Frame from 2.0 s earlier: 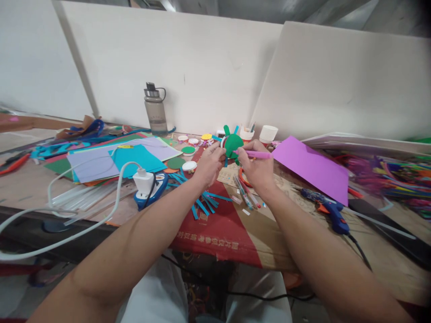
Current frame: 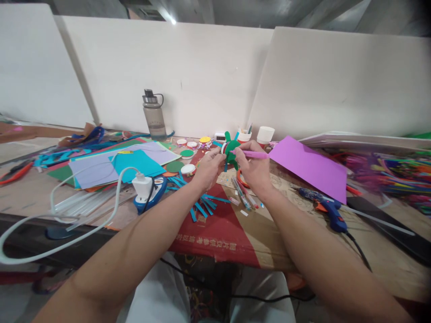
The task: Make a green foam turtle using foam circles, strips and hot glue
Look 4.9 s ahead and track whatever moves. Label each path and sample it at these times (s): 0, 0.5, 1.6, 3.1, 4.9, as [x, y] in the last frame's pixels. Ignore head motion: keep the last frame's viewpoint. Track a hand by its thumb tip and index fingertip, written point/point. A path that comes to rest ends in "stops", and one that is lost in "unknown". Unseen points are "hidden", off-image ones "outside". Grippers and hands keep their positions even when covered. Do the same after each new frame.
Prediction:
green foam turtle: [232, 150] [227, 150] [222, 155] [224, 158] [217, 147]
pink pen: [252, 154] [265, 148] [247, 155] hidden hidden
left hand: [231, 155]/[228, 156] [222, 153]/[217, 151] [222, 156]/[223, 153] [220, 152]/[221, 151] [226, 161]/[235, 161]
right hand: [236, 148]/[237, 153] [251, 138]/[249, 145] [233, 151]/[232, 149] [222, 165]/[227, 150] [214, 151]/[220, 146]

